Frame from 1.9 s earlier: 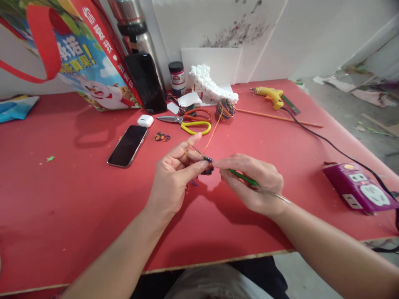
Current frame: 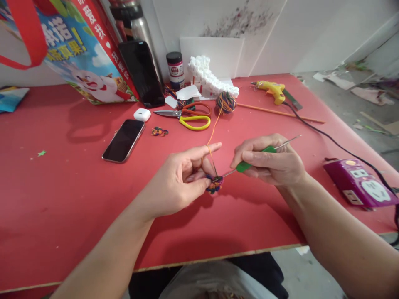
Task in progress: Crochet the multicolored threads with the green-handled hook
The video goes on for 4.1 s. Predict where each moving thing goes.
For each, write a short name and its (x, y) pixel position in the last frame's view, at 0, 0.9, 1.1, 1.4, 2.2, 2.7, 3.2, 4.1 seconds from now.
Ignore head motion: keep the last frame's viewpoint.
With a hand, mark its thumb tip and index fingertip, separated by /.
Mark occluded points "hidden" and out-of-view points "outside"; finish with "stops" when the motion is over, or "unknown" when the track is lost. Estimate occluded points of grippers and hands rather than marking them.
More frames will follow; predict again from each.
green-handled crochet hook: (256, 159) (253, 157) (253, 156) (248, 163) (233, 151) (234, 150) (240, 176) (245, 175)
multicolored crochet piece: (214, 184) (211, 179) (209, 175) (204, 166) (211, 161) (209, 157) (211, 164) (213, 166)
left hand: (216, 183)/(225, 146) (213, 177)/(215, 144) (215, 171)/(211, 142) (213, 160)/(203, 139) (219, 164)/(211, 132) (212, 156)/(203, 122) (218, 163)/(202, 128) (225, 171)/(212, 131)
right hand: (240, 154)/(235, 166) (234, 153)/(232, 162) (231, 153)/(230, 162) (229, 156)/(224, 167) (230, 140)/(223, 148) (231, 137)/(222, 145) (218, 167)/(212, 159) (226, 174)/(215, 160)

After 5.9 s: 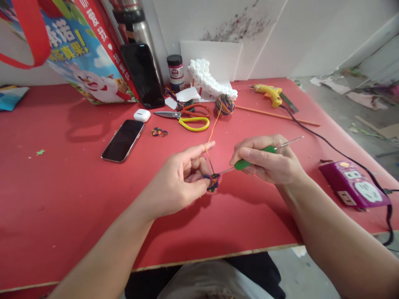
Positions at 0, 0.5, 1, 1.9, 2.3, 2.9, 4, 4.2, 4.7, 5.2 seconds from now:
green-handled crochet hook: (256, 158) (253, 155) (252, 153) (248, 156) (248, 151) (251, 163) (251, 184) (251, 184) (249, 180) (244, 176)
multicolored crochet piece: (213, 183) (208, 174) (210, 175) (202, 167) (205, 169) (199, 162) (209, 167) (208, 166) (212, 162) (208, 161)
left hand: (216, 184)/(215, 143) (213, 174)/(207, 141) (214, 175)/(212, 136) (208, 165)/(202, 134) (210, 167)/(208, 132) (202, 146)/(201, 115) (213, 162)/(219, 139) (217, 167)/(219, 142) (226, 169)/(215, 135) (215, 157)/(212, 132)
right hand: (237, 150)/(233, 162) (231, 149)/(231, 160) (233, 144)/(232, 158) (230, 144)/(225, 158) (231, 140)/(229, 155) (227, 158)/(222, 155) (221, 171)/(207, 160) (222, 172)/(207, 161) (220, 169)/(210, 157) (224, 166)/(215, 159)

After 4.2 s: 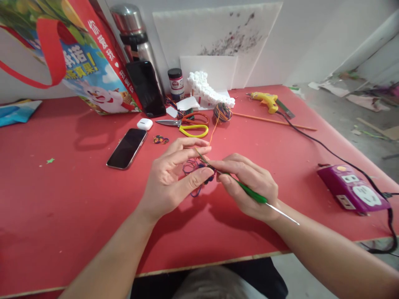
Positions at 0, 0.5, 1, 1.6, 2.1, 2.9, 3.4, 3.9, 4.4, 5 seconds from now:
green-handled crochet hook: (246, 189) (244, 185) (240, 182) (235, 163) (251, 164) (253, 167) (254, 164) (254, 164) (253, 164) (248, 172)
multicolored crochet piece: (206, 173) (210, 169) (206, 168) (204, 168) (210, 187) (212, 190) (210, 185) (209, 181) (210, 183) (205, 174)
left hand: (214, 173)/(216, 151) (223, 175)/(212, 144) (213, 164)/(210, 141) (211, 169)/(208, 144) (214, 183)/(225, 158) (216, 188)/(231, 163) (217, 187)/(226, 157) (216, 179)/(221, 150) (218, 183)/(224, 151) (214, 173)/(214, 144)
right hand: (220, 178)/(206, 168) (218, 175)/(208, 164) (222, 172)/(213, 166) (232, 157)/(218, 161) (237, 156)/(232, 171) (237, 162)/(234, 175) (237, 158)/(232, 169) (235, 156)/(231, 168) (238, 156)/(232, 166) (236, 162)/(226, 167)

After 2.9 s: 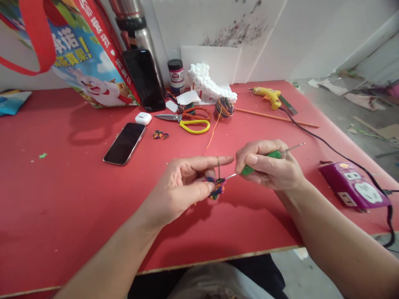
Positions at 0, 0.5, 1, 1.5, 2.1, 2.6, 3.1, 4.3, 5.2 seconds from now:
green-handled crochet hook: (261, 163) (261, 160) (261, 160) (260, 160) (256, 168) (257, 176) (256, 175) (260, 173) (260, 181)
multicolored crochet piece: (216, 187) (214, 182) (213, 178) (213, 179) (209, 171) (208, 165) stops
left hand: (220, 185)/(236, 159) (222, 183)/(231, 152) (221, 176)/(226, 145) (222, 179)/(229, 146) (219, 169)/(219, 139) (217, 161)/(214, 136) (212, 156)/(207, 132) (215, 147)/(202, 154) (208, 150)/(200, 156)
right hand: (243, 158)/(238, 171) (243, 153)/(237, 165) (241, 151)/(236, 164) (244, 151)/(237, 162) (243, 157)/(231, 163) (237, 172)/(224, 167) (240, 162)/(226, 165) (231, 171)/(226, 168) (229, 177)/(219, 174)

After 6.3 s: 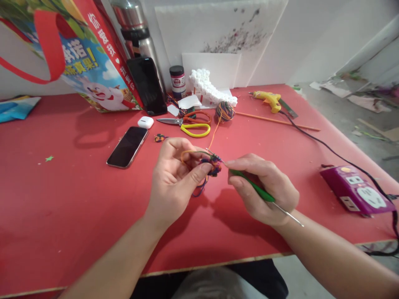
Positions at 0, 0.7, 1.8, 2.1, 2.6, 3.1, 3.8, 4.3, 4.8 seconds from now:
green-handled crochet hook: (254, 186) (251, 174) (242, 187) (239, 186) (240, 187) (240, 177) (240, 163) (259, 166) (262, 164)
multicolored crochet piece: (211, 165) (216, 160) (209, 167) (207, 167) (207, 168) (211, 166) (210, 167) (215, 186) (213, 183)
left hand: (216, 163)/(196, 155) (213, 163)/(206, 166) (222, 167)/(210, 142) (218, 165)/(209, 143) (221, 169)/(211, 143) (220, 164)/(209, 142) (218, 167)/(212, 141) (221, 182)/(227, 150) (217, 177)/(224, 147)
right hand: (228, 180)/(222, 170) (230, 167)/(220, 161) (225, 177)/(214, 166) (222, 176)/(212, 166) (223, 177)/(211, 171) (223, 169)/(216, 160) (237, 152)/(224, 156) (244, 160)/(237, 174) (245, 156)/(238, 169)

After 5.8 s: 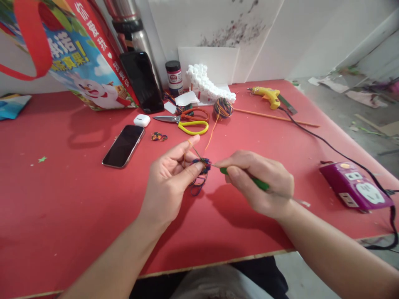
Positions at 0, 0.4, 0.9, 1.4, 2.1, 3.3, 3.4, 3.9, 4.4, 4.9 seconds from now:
green-handled crochet hook: (247, 177) (236, 191) (236, 196) (224, 199) (250, 190) (251, 168) (250, 166) (240, 162) (237, 164) (239, 169)
multicolored crochet piece: (203, 166) (204, 167) (205, 169) (201, 164) (201, 164) (213, 182) (215, 177) (207, 167) (206, 172) (208, 168)
left hand: (209, 162)/(204, 137) (210, 163)/(206, 144) (216, 164)/(209, 138) (207, 161)/(202, 134) (199, 162)/(214, 133) (217, 180)/(223, 146) (219, 174)/(221, 147) (210, 163)/(214, 151) (213, 169)/(209, 141) (214, 168)/(211, 137)
right hand: (225, 169)/(213, 173) (213, 182)/(200, 173) (215, 186)/(205, 174) (205, 182)/(202, 169) (222, 176)/(212, 178) (238, 159)/(233, 173) (236, 156)/(227, 169) (230, 150)/(220, 159) (232, 160)/(222, 164) (224, 170)/(219, 161)

